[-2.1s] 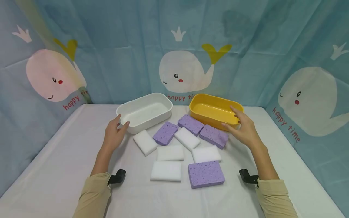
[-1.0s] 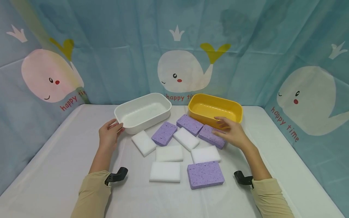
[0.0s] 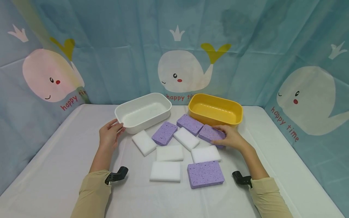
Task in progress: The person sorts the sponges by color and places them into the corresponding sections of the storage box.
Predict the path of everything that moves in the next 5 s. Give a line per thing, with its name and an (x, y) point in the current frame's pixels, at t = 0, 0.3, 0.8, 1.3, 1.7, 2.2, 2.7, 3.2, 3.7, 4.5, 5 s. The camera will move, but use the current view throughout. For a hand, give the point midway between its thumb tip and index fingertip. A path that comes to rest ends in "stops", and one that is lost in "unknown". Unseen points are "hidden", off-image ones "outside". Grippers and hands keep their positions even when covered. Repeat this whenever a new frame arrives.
purple sponge: (213, 136) (212, 136) (212, 134) (212, 132) (210, 130) (208, 129) (204, 127) (198, 122) (191, 118) (179, 113) (171, 112)
right hand: (210, 136) (210, 136) (210, 134) (210, 133) (209, 132) (206, 130) (201, 128) (196, 123) (188, 120) (175, 113) (167, 113)

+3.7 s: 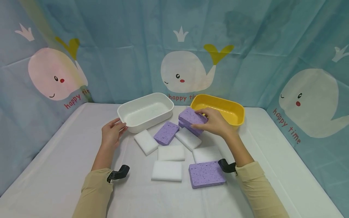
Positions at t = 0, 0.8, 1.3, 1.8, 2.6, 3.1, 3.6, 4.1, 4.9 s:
purple sponge: (193, 119) (181, 113) (173, 112) (167, 109) (161, 104) (159, 102) (156, 101) (157, 105) (155, 110)
right hand: (191, 120) (178, 113) (170, 113) (164, 110) (158, 103) (156, 101) stops

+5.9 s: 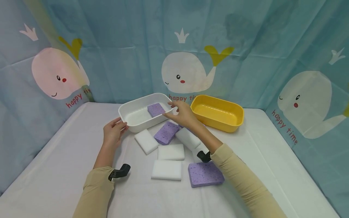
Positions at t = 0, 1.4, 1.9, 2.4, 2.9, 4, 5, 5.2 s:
right hand: (162, 109) (177, 140) (181, 150) (186, 162) (190, 171) (193, 177) (190, 170) (189, 169)

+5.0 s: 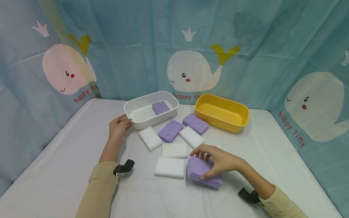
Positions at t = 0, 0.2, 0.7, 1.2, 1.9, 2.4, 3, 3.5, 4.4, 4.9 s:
purple sponge: (205, 173) (204, 172) (201, 167) (199, 160) (193, 147) (188, 141) (181, 133) (175, 128) (165, 123) (161, 121)
right hand: (193, 169) (192, 167) (190, 162) (187, 154) (183, 142) (177, 136) (171, 128) (165, 123) (155, 118) (151, 114)

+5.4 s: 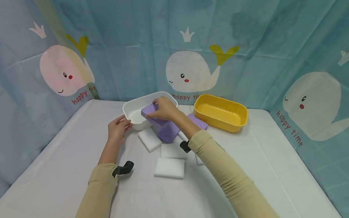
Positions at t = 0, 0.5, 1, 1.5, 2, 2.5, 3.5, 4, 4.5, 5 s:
purple sponge: (155, 116) (152, 113) (150, 110) (145, 106) (143, 106) (142, 115) stops
right hand: (146, 110) (142, 108) (141, 105) (137, 102) (135, 101) (134, 100) (137, 103) (145, 106) (156, 109) (167, 111)

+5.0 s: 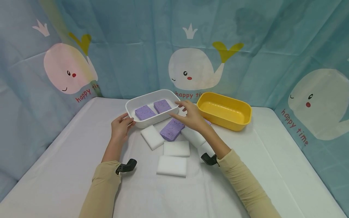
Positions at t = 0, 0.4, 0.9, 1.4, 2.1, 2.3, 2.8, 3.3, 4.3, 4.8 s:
right hand: (170, 109) (176, 111) (183, 111) (190, 111) (192, 114) (192, 114) (191, 116) (192, 119) (195, 122) (195, 121)

